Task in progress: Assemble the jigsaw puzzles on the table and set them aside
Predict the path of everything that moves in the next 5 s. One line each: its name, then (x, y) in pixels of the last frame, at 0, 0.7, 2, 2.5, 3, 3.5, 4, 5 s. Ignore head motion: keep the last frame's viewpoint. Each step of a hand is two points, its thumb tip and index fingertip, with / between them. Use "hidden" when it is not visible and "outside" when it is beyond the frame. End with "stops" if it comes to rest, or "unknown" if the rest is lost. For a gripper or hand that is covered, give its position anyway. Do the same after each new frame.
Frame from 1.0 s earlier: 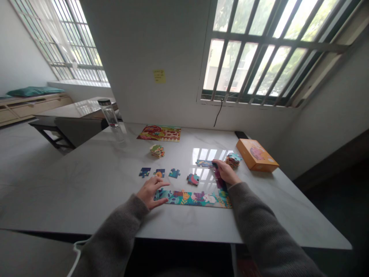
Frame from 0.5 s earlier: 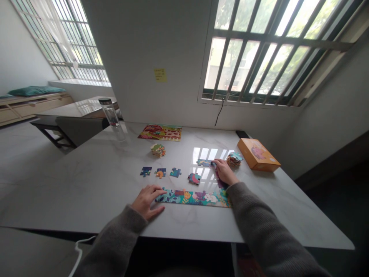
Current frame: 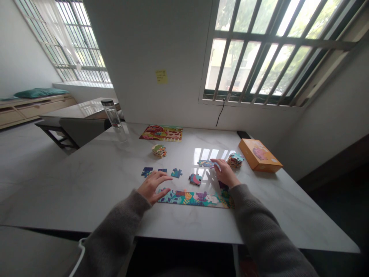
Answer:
teal-blue puzzle piece: (176, 173) (176, 173) (176, 173) (178, 174) (176, 171) (187, 171) (188, 178) (185, 178)
left hand: (169, 187)/(172, 179) (174, 178)/(178, 172) (174, 176)/(177, 171) (176, 177)/(178, 170) (176, 169)/(175, 170) (188, 176)/(186, 165) (186, 186)/(188, 172) (186, 186)/(184, 174)
right hand: (214, 165)/(209, 161) (199, 183)/(195, 171) (191, 182)/(187, 170) (202, 181)/(198, 168) (202, 180)/(198, 170) (192, 173)/(192, 176) (194, 173)/(194, 178) (190, 185)/(190, 178)

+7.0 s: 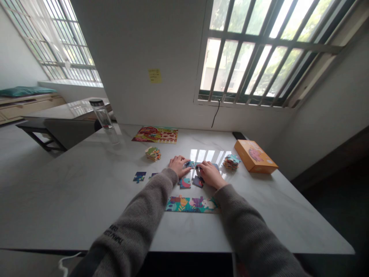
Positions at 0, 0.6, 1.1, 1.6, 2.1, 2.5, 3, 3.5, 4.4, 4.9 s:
purple and pink puzzle piece: (198, 182) (198, 182) (198, 182) (198, 182) (200, 179) (208, 171) (198, 175) (196, 184) (194, 187) (194, 187)
dark navy corner puzzle piece: hidden hidden hidden hidden hidden (199, 181) (199, 181) (200, 178) (201, 172) (187, 171)
left hand: (191, 168)/(190, 161) (192, 172)/(195, 167) (194, 174)/(196, 167) (193, 171)/(194, 164) (185, 176)/(188, 173) (186, 179)/(187, 174) (186, 187)/(188, 176) (186, 187)/(186, 177) (185, 184)/(186, 175) (184, 175)/(187, 165)
right hand: (201, 169)/(196, 167) (200, 171)/(197, 168) (199, 171)/(196, 167) (200, 173)/(198, 169) (200, 185)/(199, 178) (207, 176)/(205, 170) (197, 179)/(195, 170) (200, 186)/(193, 176) (204, 172)/(206, 171) (191, 171)/(194, 170)

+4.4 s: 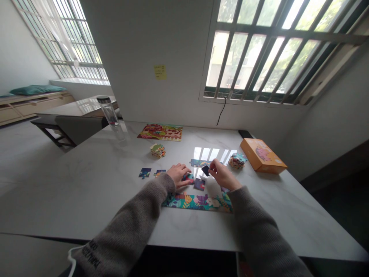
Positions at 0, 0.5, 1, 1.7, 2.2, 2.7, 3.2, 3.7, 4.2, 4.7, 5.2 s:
teal and pink puzzle piece: (189, 178) (188, 179) (188, 179) (188, 179) (188, 179) (188, 179) (188, 178) (193, 171) (205, 169) (203, 178) (203, 180)
purple and pink puzzle piece: (199, 185) (199, 185) (199, 185) (199, 185) (200, 183) (201, 169) (204, 180) (204, 182) (204, 182) hidden hidden
dark navy corner puzzle piece: (206, 170) (192, 168) (173, 159) stops
left hand: (190, 181)/(191, 173) (189, 173)/(192, 162) (172, 163)/(173, 158) (171, 162)/(173, 161) (172, 161)/(172, 160) (178, 163)/(179, 159) (186, 186)/(189, 174) (189, 177)/(190, 170) (182, 180)/(185, 171) (173, 169)/(175, 169) (164, 164)/(167, 162)
right hand: (209, 170)/(211, 169) (196, 169)/(198, 167) (200, 169)/(198, 164) (203, 170)/(199, 163) (201, 189)/(201, 180) (203, 168)/(205, 171) (207, 178)/(204, 176) (198, 171)/(195, 163) (208, 168)/(205, 165) (207, 176)/(205, 175) (207, 177)/(205, 177)

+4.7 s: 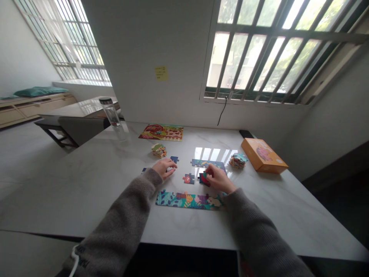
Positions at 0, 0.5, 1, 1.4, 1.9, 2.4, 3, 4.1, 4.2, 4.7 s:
navy and orange puzzle piece: (162, 172) (162, 172) (164, 175) (182, 175) (185, 179) (190, 174) (184, 165) (190, 161) stops
left hand: (175, 169)/(177, 169) (165, 164)/(169, 162) (161, 179)/(164, 170) (177, 179)/(179, 175) (180, 182)/(182, 179) (181, 181)/(184, 167) (181, 168)/(185, 165) (184, 166)/(191, 163) (185, 166)/(191, 163) (189, 168)/(192, 164)
right hand: (209, 176)/(207, 175) (209, 177)/(206, 177) (206, 176)/(203, 174) (195, 180)/(189, 172) (190, 183)/(186, 177) (193, 180)/(193, 166) (199, 173)/(200, 157) (199, 167)/(196, 163) (197, 170)/(196, 164) (197, 172)/(195, 165)

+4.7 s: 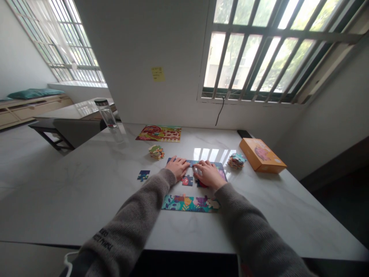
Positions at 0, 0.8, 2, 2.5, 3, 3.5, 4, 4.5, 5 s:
navy puzzle piece with leaf pattern: (144, 175) (144, 175) (158, 175) (184, 168) (188, 172) (187, 174) (185, 172) stops
left hand: (187, 170)/(190, 166) (185, 166)/(186, 164) (156, 179)/(162, 170) (181, 173)/(184, 164) (185, 177)/(187, 167) (185, 180)/(187, 167) (177, 167)/(181, 165) (184, 176)/(184, 164) (184, 176)/(185, 163)
right hand: (195, 174)/(193, 166) (195, 174)/(193, 167) (195, 174)/(194, 167) (196, 173)/(194, 166) (191, 169)/(189, 167) (190, 170)/(191, 169) (188, 175)/(186, 162) (189, 171)/(190, 165) (191, 169)/(190, 166)

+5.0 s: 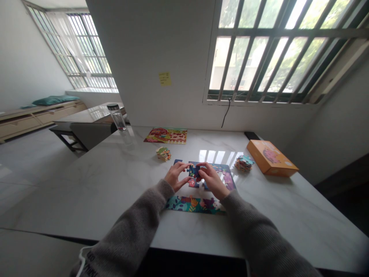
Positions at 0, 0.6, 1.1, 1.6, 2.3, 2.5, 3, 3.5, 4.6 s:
navy puzzle piece with leaf pattern: (194, 172) (195, 178) (190, 172) (193, 170) (186, 163) stops
left hand: (191, 177)/(192, 164) (193, 185)/(196, 169) (192, 181)/(188, 167) (180, 171)/(181, 162) (178, 174)/(179, 164) (178, 173)/(180, 164) (180, 173)/(181, 165) (186, 173)/(187, 164) (190, 175)/(191, 165)
right hand: (198, 170)/(197, 167) (197, 173)/(197, 167) (196, 177)/(192, 169) (197, 176)/(195, 166) (189, 166)/(187, 162) (186, 166)/(184, 163) (187, 166)/(185, 163) (190, 165)/(188, 163) (195, 172)/(190, 167)

